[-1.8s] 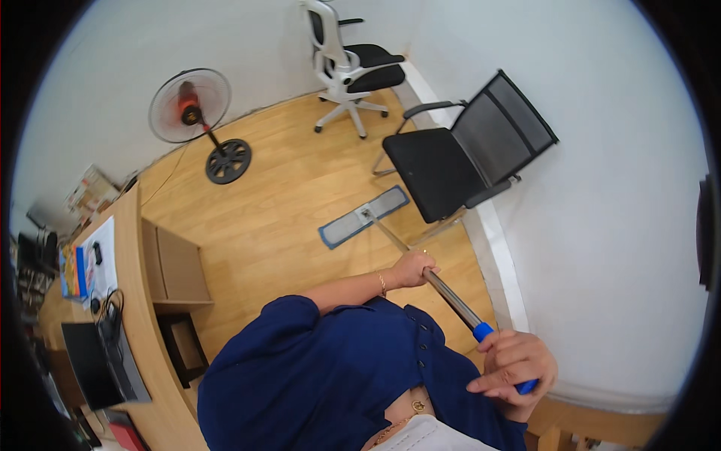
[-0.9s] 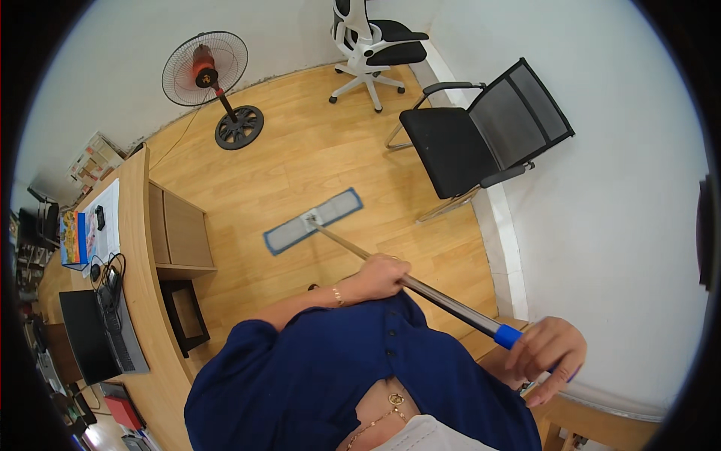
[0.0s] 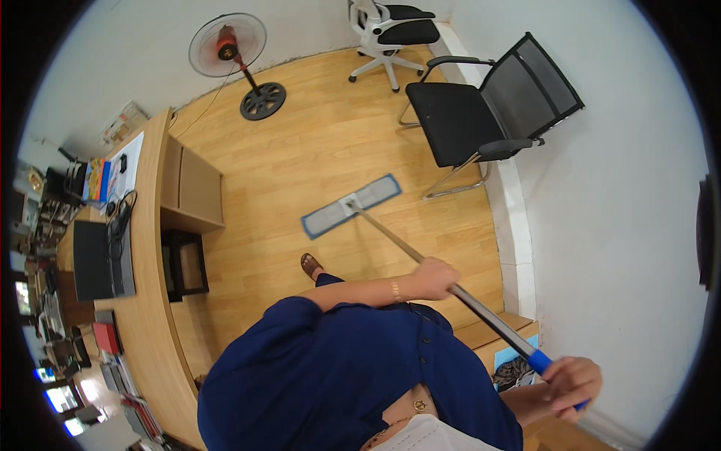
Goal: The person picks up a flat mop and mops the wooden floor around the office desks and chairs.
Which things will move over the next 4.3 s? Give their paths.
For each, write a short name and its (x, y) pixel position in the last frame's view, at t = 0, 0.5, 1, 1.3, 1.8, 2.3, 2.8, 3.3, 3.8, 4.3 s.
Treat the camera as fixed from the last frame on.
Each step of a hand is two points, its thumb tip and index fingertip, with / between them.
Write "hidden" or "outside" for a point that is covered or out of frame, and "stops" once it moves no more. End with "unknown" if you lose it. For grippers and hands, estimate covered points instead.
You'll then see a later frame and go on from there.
flat mop with metal pole and blue grip: (408, 249) (399, 294) (257, 302) (219, 299) (211, 326) (241, 374) (391, 361) (515, 346) (528, 409) (442, 364)
left hand: (453, 289)/(447, 285) (469, 327)/(463, 322) (321, 295)/(321, 294) (276, 289)/(273, 292) (273, 303)/(268, 311) (300, 349)/(295, 356) (437, 352)/(433, 352) (512, 350)/(507, 348) outside/(522, 424) outside
right hand: (557, 414)/(554, 411) (567, 446)/(570, 447) (394, 424)/(399, 424) (296, 390)/(296, 390) (288, 417)/(286, 415) outside outside outside (491, 435)/(501, 430) (394, 335)/(396, 332)

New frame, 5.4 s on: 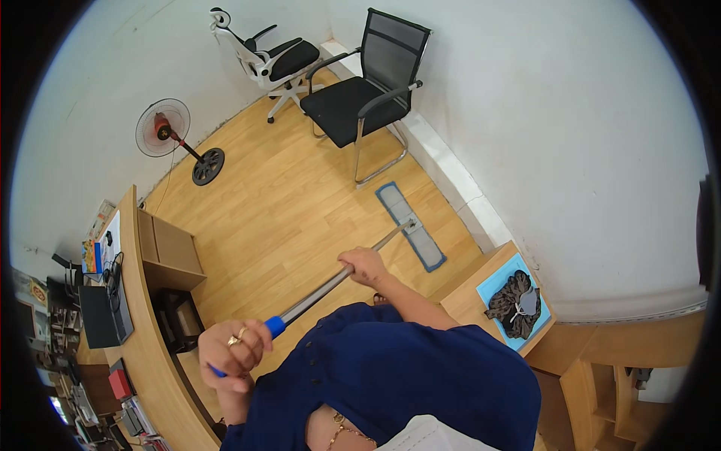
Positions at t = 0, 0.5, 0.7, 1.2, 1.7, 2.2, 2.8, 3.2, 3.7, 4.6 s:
flat mop with metal pole and blue grip: (376, 247) (405, 222) (401, 228) (353, 297) (375, 286) (409, 255) (357, 301) (316, 333) (396, 231) (290, 320)
left hand: (246, 392)/(235, 374) (333, 341)/(314, 341) (327, 349)/(309, 350) (192, 428)/(186, 420) (226, 429)/(221, 415) (290, 363)/(283, 358) (219, 417)/(219, 415) outside (313, 350)/(299, 346) outside
right hand: (349, 265)/(346, 262) (381, 242)/(381, 242) (378, 251)/(380, 252) (315, 315)/(314, 313) (342, 307)/(342, 306) (379, 269)/(375, 269) (330, 315)/(324, 312) (297, 351)/(290, 350) (374, 244)/(369, 242) (284, 344)/(281, 345)

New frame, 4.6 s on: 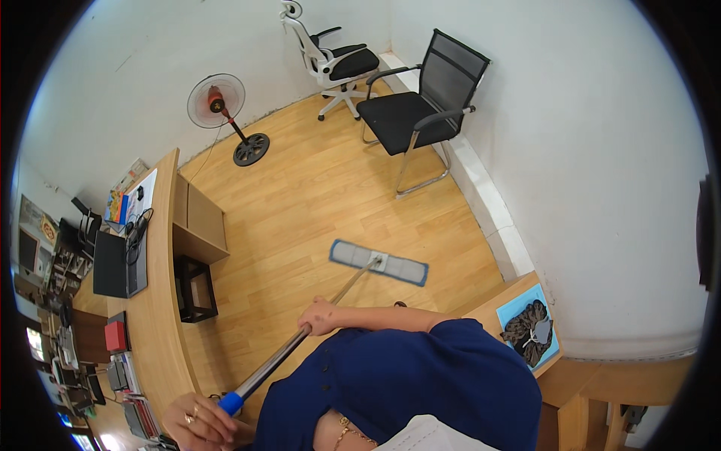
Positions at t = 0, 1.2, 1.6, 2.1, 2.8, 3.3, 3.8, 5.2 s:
flat mop with metal pole and blue grip: (337, 298) (337, 218) (316, 277) (380, 287) (401, 306) (420, 312) (415, 330) (387, 320)
left hand: outside/(216, 450) (375, 248)/(362, 236) (294, 429)/(306, 408) outside/(259, 447) outside outside outside outside
right hand: (312, 327)/(308, 327) (350, 239)/(348, 224) (367, 280)/(374, 265) (608, 262)/(599, 266) (594, 359)/(582, 366) (582, 349)/(574, 357) (551, 369)/(550, 369) (549, 375)/(543, 374)

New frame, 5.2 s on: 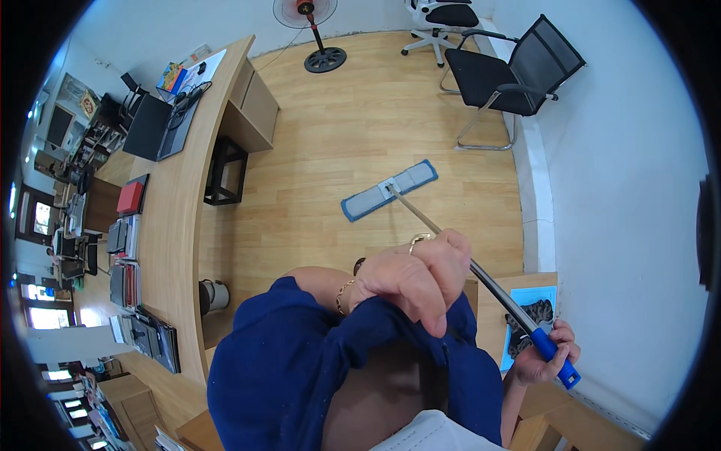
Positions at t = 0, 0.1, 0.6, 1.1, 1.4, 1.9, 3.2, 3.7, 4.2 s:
left hand: (416, 322)/(428, 334) (417, 327)/(428, 342) (390, 357)/(396, 361) (440, 331)/(429, 338) (465, 357)/(459, 345) (497, 408)/(500, 383) (475, 432)/(548, 382) (504, 397)/(551, 355) (513, 417)/(559, 384)
right hand: (566, 348)/(560, 345) (567, 348)/(561, 346) (568, 346)/(563, 343) (576, 341)/(571, 339) (577, 338)/(571, 336) (582, 339)/(576, 336) unknown

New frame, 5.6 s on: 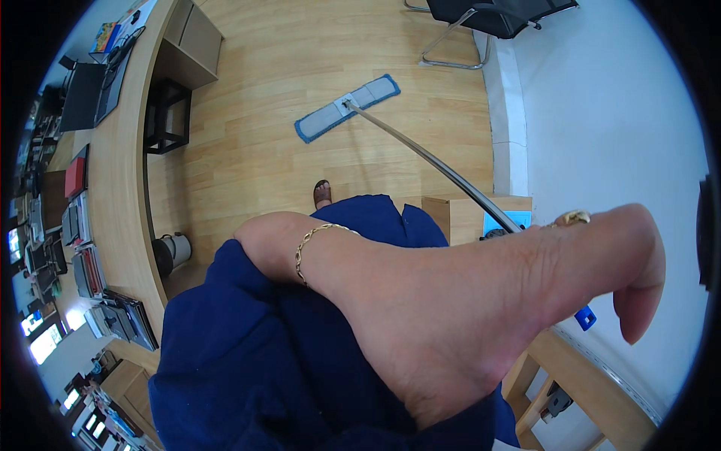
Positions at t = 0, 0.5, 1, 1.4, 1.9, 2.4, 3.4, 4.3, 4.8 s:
flat mop with metal pole and blue grip: (415, 147) (415, 138) (423, 144) (449, 161) (458, 159) (451, 159) (436, 161) (249, 131) (235, 140)
left hand: (577, 375)/(604, 310) (459, 357)/(526, 232) (488, 333)/(517, 272) (413, 217)/(403, 220) (436, 208)/(424, 212) (413, 192)/(403, 186) (409, 205)/(426, 176) (301, 151)/(298, 151) (295, 156)/(292, 154)
right hand: (586, 284)/(585, 275) (583, 283)/(578, 280) (581, 281)/(575, 279) (578, 284)/(572, 282) (583, 278)/(577, 278) unknown

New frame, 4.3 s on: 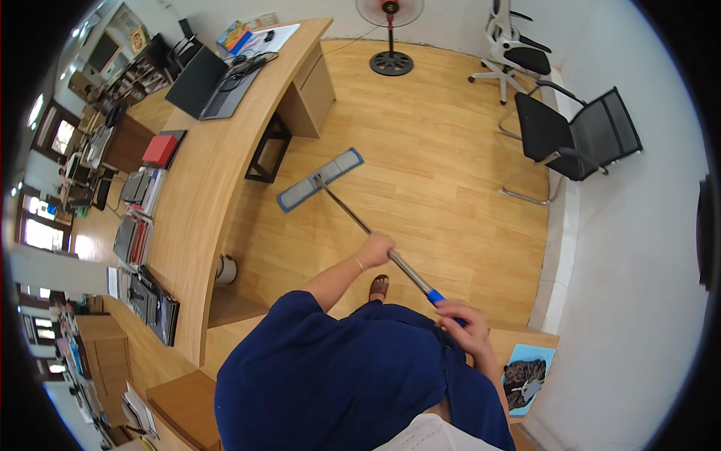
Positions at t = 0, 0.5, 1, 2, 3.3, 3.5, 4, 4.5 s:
flat mop with metal pole and blue grip: (363, 225) (345, 225) (429, 312) (266, 237) (327, 306) (298, 300) (353, 310) (401, 316)
left hand: (391, 255)/(388, 254) (385, 257)/(382, 254) (489, 368)/(484, 361) (292, 258)/(293, 251) (388, 316)/(383, 314) (345, 305)/(344, 305) (407, 325)/(404, 322) (452, 347)/(448, 343)
right hand: (446, 318)/(441, 312) (440, 312)/(435, 307) (565, 440)/(569, 420) (308, 287)/(308, 277) (476, 360)/(471, 344) (416, 347)/(408, 332) (498, 380)/(498, 361) (555, 417)/(555, 406)

